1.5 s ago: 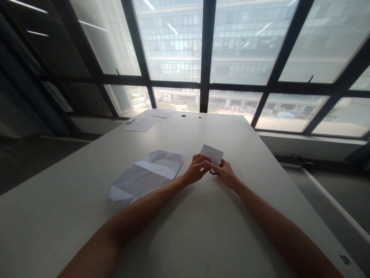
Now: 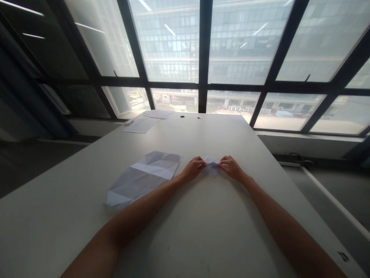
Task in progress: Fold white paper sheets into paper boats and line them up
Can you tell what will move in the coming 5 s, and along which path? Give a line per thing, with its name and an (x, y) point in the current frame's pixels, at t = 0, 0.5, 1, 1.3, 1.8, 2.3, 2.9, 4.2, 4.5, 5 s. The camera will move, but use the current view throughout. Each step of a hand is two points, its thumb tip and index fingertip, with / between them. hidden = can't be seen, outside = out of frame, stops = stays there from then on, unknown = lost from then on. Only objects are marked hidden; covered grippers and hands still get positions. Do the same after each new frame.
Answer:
white paper boat: (212, 164) (210, 172) (209, 174) (209, 166) (210, 160) (209, 163) (210, 166) (208, 159) (210, 164) (209, 170)
left hand: (207, 165)/(208, 167) (204, 165)/(205, 161) (206, 168)/(206, 164) (205, 162)/(204, 162) (205, 160)/(205, 159) (204, 164)/(205, 164) (209, 171)/(209, 165) (206, 160)/(204, 156) (211, 166)/(208, 154) (210, 162)/(208, 168)
right hand: (220, 165)/(218, 167) (218, 165)/(217, 165) (213, 170)/(215, 165) (212, 164)/(213, 166) (217, 161)/(216, 162) (216, 164)/(214, 167) (215, 165)/(215, 166) (211, 166)/(207, 157) (213, 162)/(213, 156) (211, 163)/(211, 166)

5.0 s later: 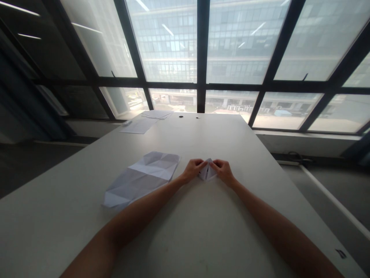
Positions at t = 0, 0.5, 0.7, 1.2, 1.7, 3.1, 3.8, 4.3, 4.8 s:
white paper boat: (208, 170) (207, 157) (207, 156) (200, 155) (207, 167) (209, 160) (190, 143) stops
stack of creased white paper sheets: (139, 182) (139, 182) (139, 182) (139, 182) (139, 182) (139, 182) (139, 182) (138, 190) (134, 195)
left hand: (209, 162)/(207, 168) (196, 153)/(198, 153) (192, 150)/(194, 152) (202, 157)/(201, 154) (207, 166)/(207, 162) (203, 157)/(201, 152) (170, 175)/(166, 173) (171, 180)/(166, 183) (166, 174)/(165, 179)
right hand: (210, 162)/(210, 166) (221, 155)/(220, 156) (223, 155)/(223, 155) (212, 164)/(211, 164) (211, 163)/(210, 164) (211, 162)/(213, 159) (193, 141)/(195, 143) (193, 153)/(193, 155) (167, 166)/(167, 174)

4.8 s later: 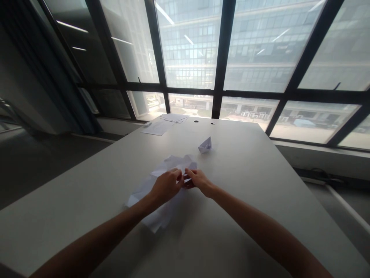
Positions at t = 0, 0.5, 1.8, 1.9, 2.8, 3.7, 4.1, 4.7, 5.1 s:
creased white paper sheet: (165, 185) (216, 185) (234, 189) (237, 189) (234, 183) (236, 171) (237, 169) (234, 176) (232, 176)
stack of creased white paper sheets: (156, 195) (171, 185) stops
left hand: (183, 177)/(181, 182) (214, 165)/(217, 165) (229, 174)/(230, 169) (227, 180)/(228, 172) (218, 175)/(219, 175) (212, 165)/(211, 156) (222, 173)/(223, 158) (215, 173)/(220, 162) (212, 167)/(212, 159)
right hand: (184, 169)/(183, 177) (233, 170)/(229, 169) (248, 172)/(246, 169) (247, 173)/(248, 166) (239, 179)/(237, 180) (248, 170)/(249, 170) (227, 188)/(224, 180) (247, 170)/(243, 165) (247, 173)/(248, 166)

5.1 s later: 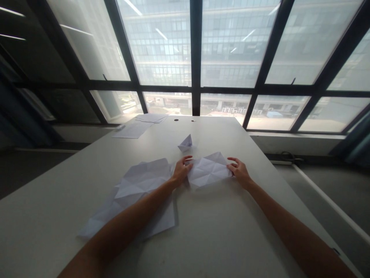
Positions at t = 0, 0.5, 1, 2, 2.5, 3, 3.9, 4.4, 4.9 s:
creased white paper sheet: (209, 171) (209, 170) (208, 170) (209, 176) (211, 180) (210, 182) (212, 180) stops
left hand: (193, 165)/(193, 157) (200, 172)/(203, 170) (205, 183)/(209, 172) (206, 178)/(209, 177) (208, 186)/(211, 172) (209, 187)/(209, 171) (205, 182)/(207, 171) stops
right hand: (227, 166)/(227, 159) (224, 169)/(224, 164) (219, 179)/(219, 162) (217, 182)/(215, 181) (217, 174)/(209, 170) (211, 180)/(212, 168) (219, 174)/(220, 164) (222, 171)/(220, 161) (223, 169)/(221, 160)

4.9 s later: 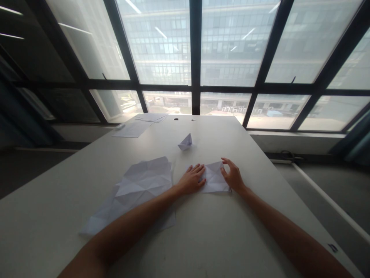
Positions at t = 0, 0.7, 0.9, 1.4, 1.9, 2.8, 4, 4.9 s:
right hand: (223, 167)/(221, 158) (214, 176)/(210, 176) (212, 180)/(209, 180) (214, 175)/(211, 176) (214, 177)/(210, 178) (215, 171)/(210, 171) (212, 180)/(209, 180) (214, 177)/(210, 174)

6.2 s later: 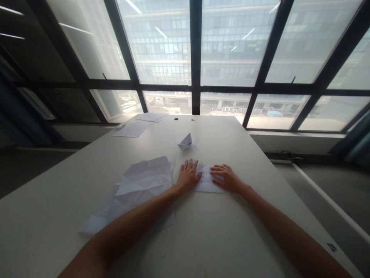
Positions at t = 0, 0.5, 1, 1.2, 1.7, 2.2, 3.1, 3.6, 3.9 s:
left hand: (200, 173)/(197, 162) (201, 173)/(203, 166) (206, 181)/(209, 171) (207, 181)/(209, 171) (205, 175)/(208, 165) (203, 175)/(208, 168) (204, 177)/(204, 166) stops
right hand: (213, 180)/(209, 174) (212, 183)/(208, 173) (221, 168)/(220, 162) (223, 166)/(221, 161) (223, 163)/(216, 163) (209, 183)/(206, 178) (210, 186)/(204, 173) (210, 183)/(205, 172) (210, 183)/(205, 172)

